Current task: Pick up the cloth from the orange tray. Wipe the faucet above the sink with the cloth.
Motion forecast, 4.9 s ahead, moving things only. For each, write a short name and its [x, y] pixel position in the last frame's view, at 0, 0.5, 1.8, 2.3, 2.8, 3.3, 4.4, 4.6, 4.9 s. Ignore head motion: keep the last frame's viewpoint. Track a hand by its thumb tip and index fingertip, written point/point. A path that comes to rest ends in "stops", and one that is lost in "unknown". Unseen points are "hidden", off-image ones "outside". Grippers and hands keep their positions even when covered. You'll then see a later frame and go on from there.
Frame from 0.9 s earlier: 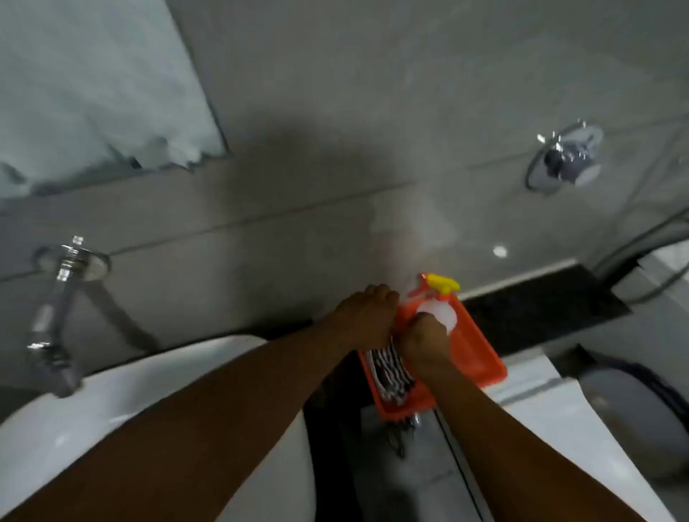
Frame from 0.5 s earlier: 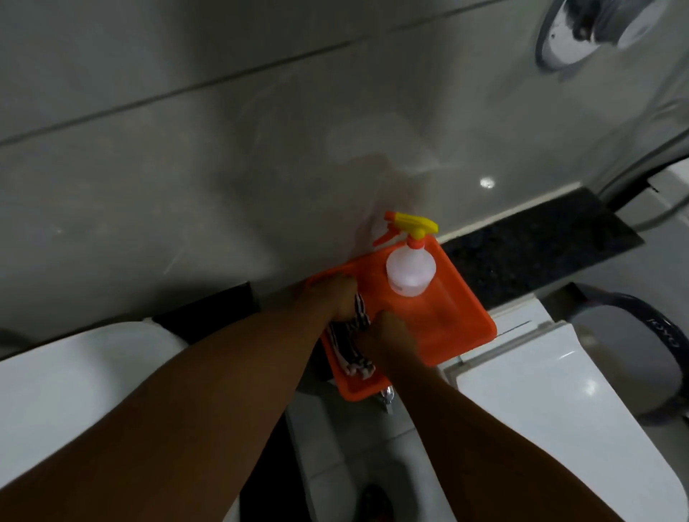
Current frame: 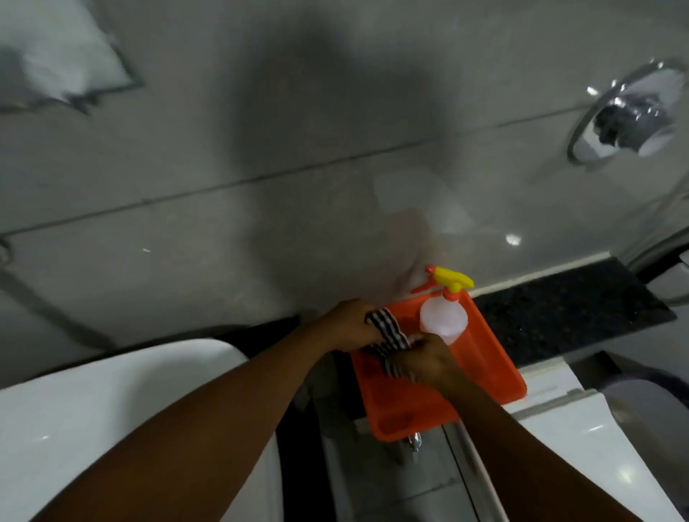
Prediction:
black and white checkered cloth: [392, 340] outside outside outside outside outside outside outside outside
left hand: [377, 338]/[372, 337] outside outside outside outside outside outside outside outside
right hand: [391, 361]/[393, 356] [92, 327]/[103, 293] [109, 223]/[43, 155] [110, 217]/[43, 146] [113, 223]/[50, 153] [109, 220]/[50, 147] [113, 224]/[58, 153] [107, 229]/[54, 155] [100, 230]/[42, 151]

